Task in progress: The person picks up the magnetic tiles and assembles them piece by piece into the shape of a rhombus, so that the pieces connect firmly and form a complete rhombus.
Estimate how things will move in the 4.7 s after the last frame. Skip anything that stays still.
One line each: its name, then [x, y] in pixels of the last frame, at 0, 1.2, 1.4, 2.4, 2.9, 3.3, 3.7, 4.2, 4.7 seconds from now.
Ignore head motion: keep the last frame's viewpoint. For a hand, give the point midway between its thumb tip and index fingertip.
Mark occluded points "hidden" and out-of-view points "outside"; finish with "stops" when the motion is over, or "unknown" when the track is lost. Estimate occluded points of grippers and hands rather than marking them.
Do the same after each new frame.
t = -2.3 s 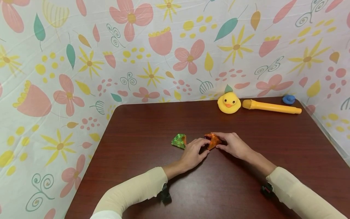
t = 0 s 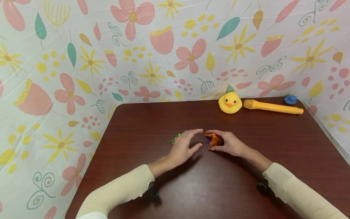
green magnetic tile pyramid: [177, 139] [181, 141] [181, 141] [185, 141] [189, 142] stops
orange magnetic tile pyramid: [213, 141] [212, 141] [212, 141] [209, 141] [205, 142] stops
left hand: [208, 138] [185, 140] [185, 140] [189, 141] [194, 142] [197, 142] [200, 143] stops
right hand: [215, 141] [224, 140] [224, 140] [221, 140] [216, 141] [213, 142] [205, 142] stops

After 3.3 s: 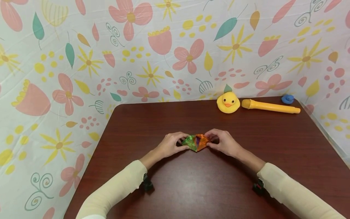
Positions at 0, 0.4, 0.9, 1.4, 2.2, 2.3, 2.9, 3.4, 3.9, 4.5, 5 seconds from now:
right hand: [211, 141] [203, 142] [202, 142] [204, 142] [214, 142] [214, 142] [213, 141] [203, 143] [199, 143] stops

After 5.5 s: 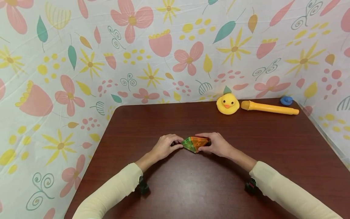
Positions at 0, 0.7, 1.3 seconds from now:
right hand: [203, 143] [210, 141] [213, 141]

